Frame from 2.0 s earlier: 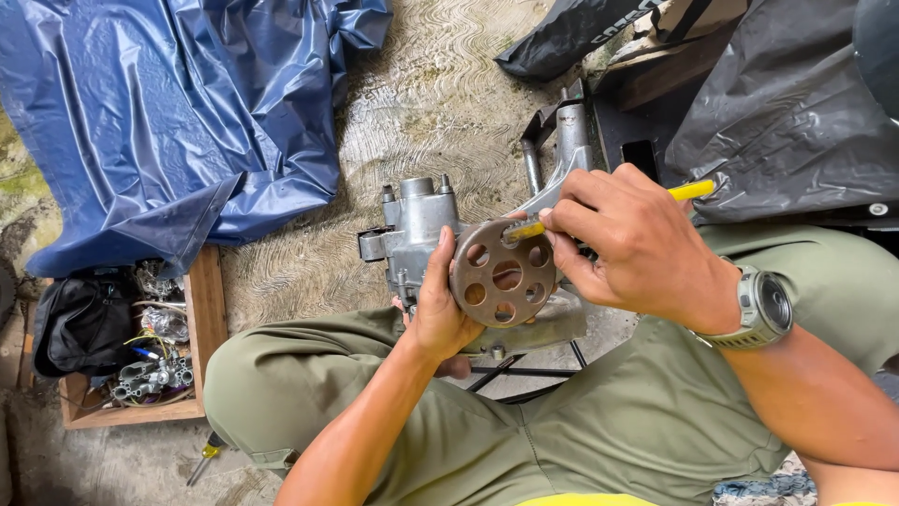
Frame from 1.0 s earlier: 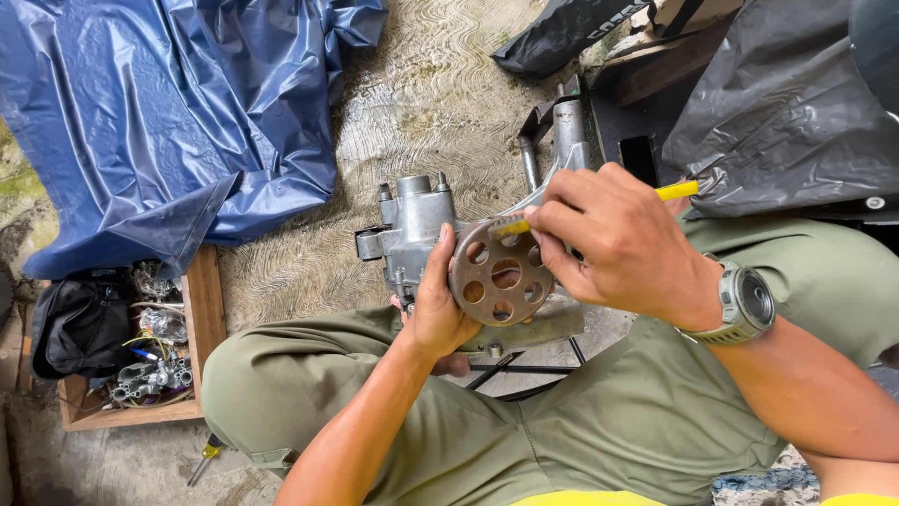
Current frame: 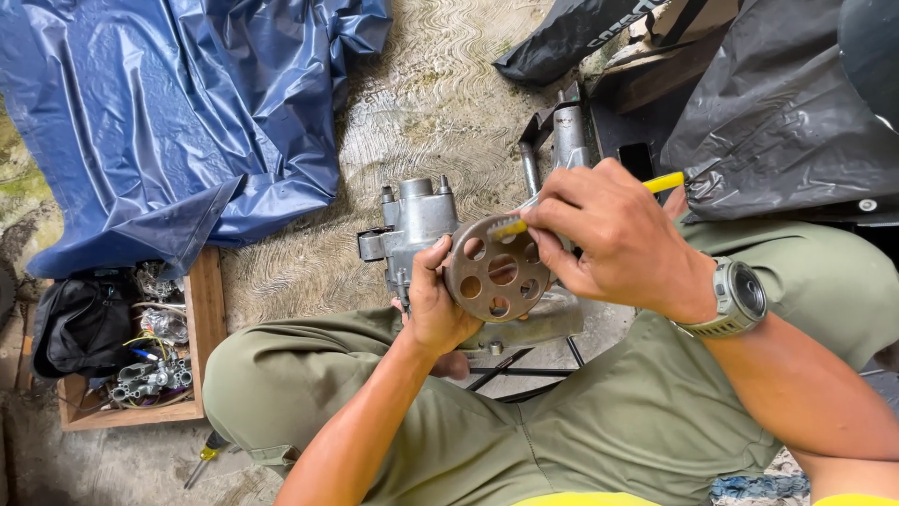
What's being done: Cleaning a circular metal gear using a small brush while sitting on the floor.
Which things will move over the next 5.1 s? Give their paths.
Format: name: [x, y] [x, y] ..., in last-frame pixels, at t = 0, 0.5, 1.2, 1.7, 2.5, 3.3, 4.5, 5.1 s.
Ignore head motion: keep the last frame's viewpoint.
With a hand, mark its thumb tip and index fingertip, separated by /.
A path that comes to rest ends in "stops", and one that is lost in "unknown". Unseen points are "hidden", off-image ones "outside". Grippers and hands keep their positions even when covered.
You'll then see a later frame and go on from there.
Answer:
round metal gear with holes: [497, 270] [499, 267] [500, 272] [501, 268] [482, 257] [491, 263] [487, 266] [495, 272]
small yellow-handled brush: [589, 205] [584, 203] [589, 194] [574, 217] [558, 254] [542, 260] [543, 271] [547, 271]
left hand: [441, 239]/[500, 226] [446, 238]/[502, 221] [448, 236]/[513, 226] [447, 237]/[503, 225] [425, 231]/[494, 207] [437, 236]/[500, 207] [429, 239]/[493, 209] [445, 248]/[505, 215]
right hand: [538, 229]/[530, 220] [538, 229]/[527, 217] [543, 219]/[531, 207] [533, 234]/[524, 222] [520, 246]/[515, 226] [522, 255]/[486, 225] [517, 264]/[497, 244] [516, 266]/[500, 247]

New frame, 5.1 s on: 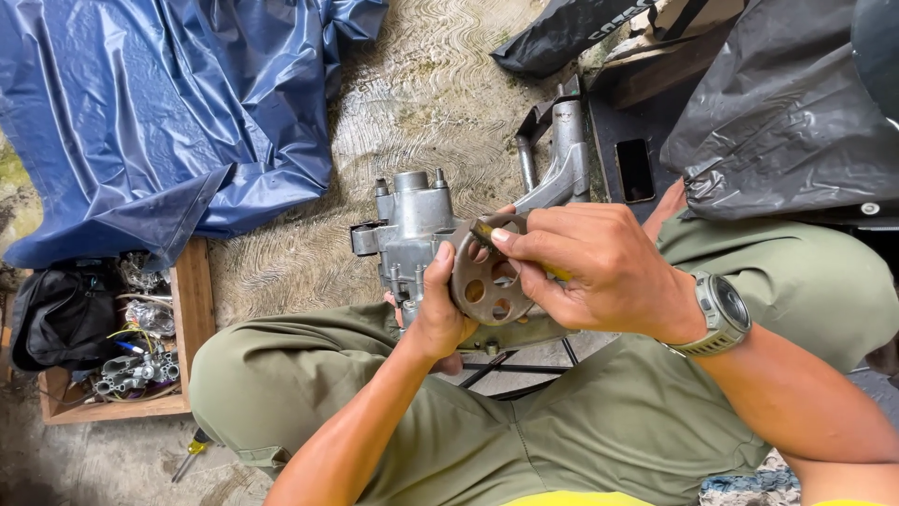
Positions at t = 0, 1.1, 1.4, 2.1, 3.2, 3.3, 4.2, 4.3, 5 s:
left hand: [447, 244]/[507, 211] [438, 238]/[500, 205] [439, 238]/[502, 207] [436, 234]/[503, 205] [426, 230]/[504, 209] [423, 229]/[495, 213] [428, 229]/[500, 221] [418, 227]/[491, 219] [423, 231]/[497, 210]
right hand: [521, 264]/[506, 244] [518, 260]/[505, 239] [520, 261]/[502, 239] [515, 260]/[498, 238] [509, 250]/[509, 261] [508, 251]/[508, 263] [506, 257]/[504, 267] [502, 257]/[504, 266] [508, 255]/[500, 259]

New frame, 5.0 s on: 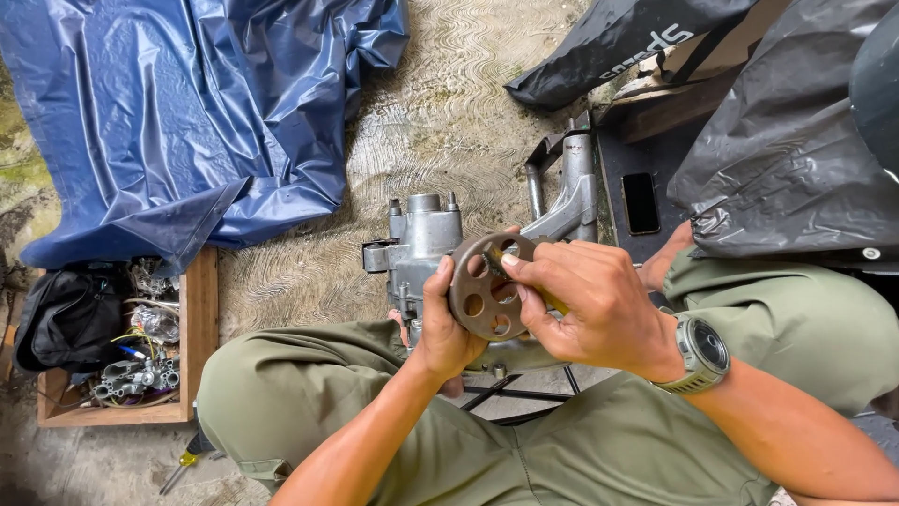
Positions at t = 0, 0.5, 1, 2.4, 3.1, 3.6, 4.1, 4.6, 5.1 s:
left hand: [435, 250]/[507, 233] [433, 247]/[503, 229] [442, 252]/[510, 239] [449, 260]/[514, 231] [441, 250]/[512, 234] [442, 252]/[511, 227] [435, 251]/[498, 221] [452, 260]/[516, 233] [443, 253]/[510, 231]

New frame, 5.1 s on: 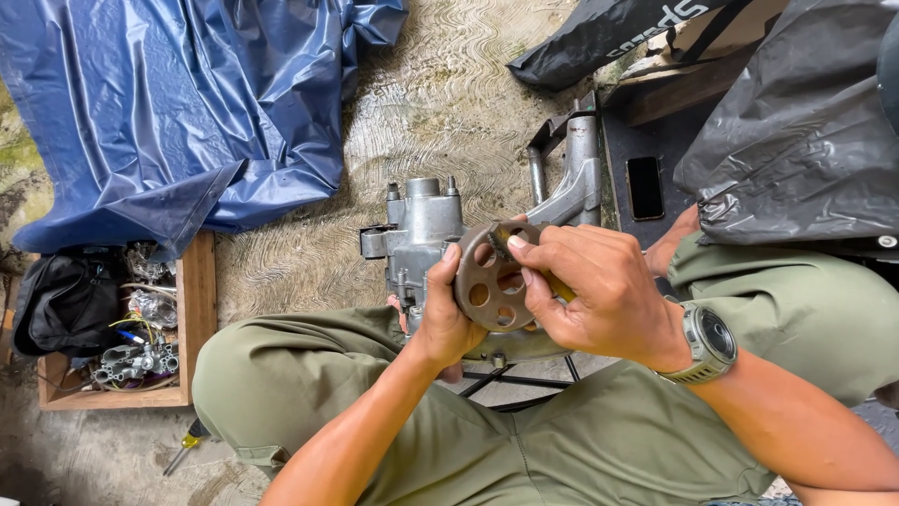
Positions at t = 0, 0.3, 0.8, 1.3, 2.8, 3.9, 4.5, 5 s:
left hand: [444, 241]/[513, 219] [443, 244]/[506, 209] [437, 242]/[501, 206] [436, 245]/[496, 205] [438, 236]/[497, 204] [445, 243]/[506, 204] [439, 244]/[502, 207] [444, 240]/[512, 214]

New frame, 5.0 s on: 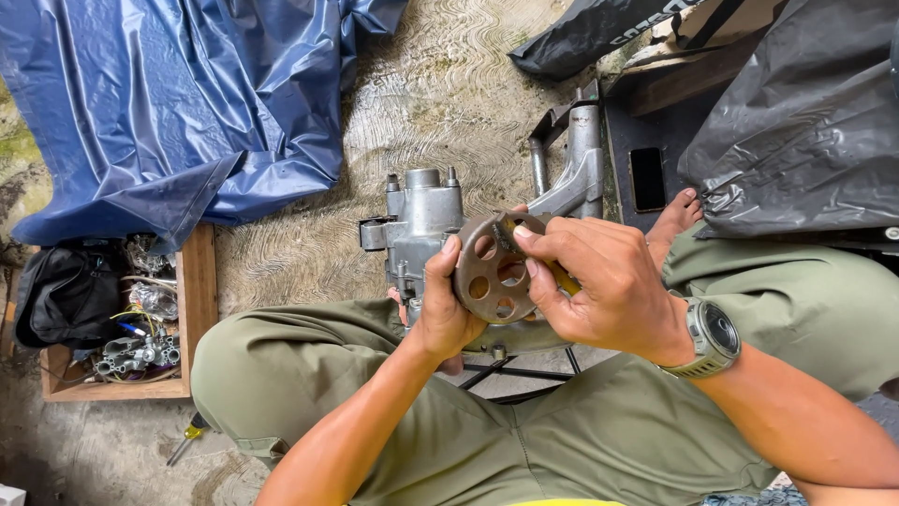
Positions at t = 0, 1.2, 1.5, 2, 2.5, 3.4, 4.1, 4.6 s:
left hand: [444, 233]/[513, 206] [432, 229]/[507, 205] [436, 233]/[505, 201] [443, 236]/[509, 201] [439, 226]/[512, 222] [428, 223]/[490, 239] stops

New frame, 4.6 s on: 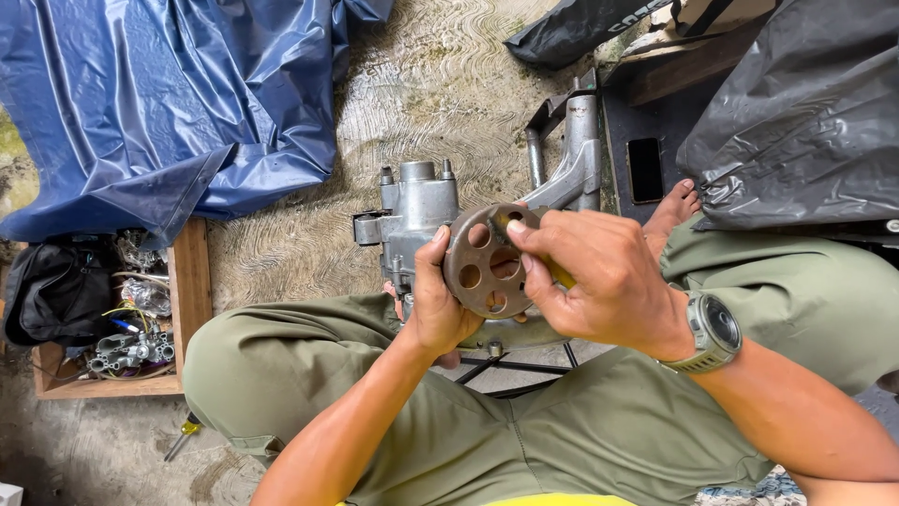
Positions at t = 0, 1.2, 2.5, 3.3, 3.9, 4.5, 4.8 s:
small yellow-handled brush: [562, 274] [591, 202] [591, 207] [587, 215] [588, 216] [590, 210] [598, 207]
left hand: [429, 221]/[493, 231] [437, 222]/[503, 214] [451, 227]/[514, 218] [449, 229]/[509, 220] [450, 231]/[508, 221] [447, 228]/[504, 225] [447, 228]/[502, 225]
right hand: [527, 248]/[516, 254] [556, 223]/[534, 207] [548, 237]/[546, 228] [542, 247]/[538, 237] [539, 254]/[535, 244] [531, 240]/[530, 233] [540, 237]/[539, 230]

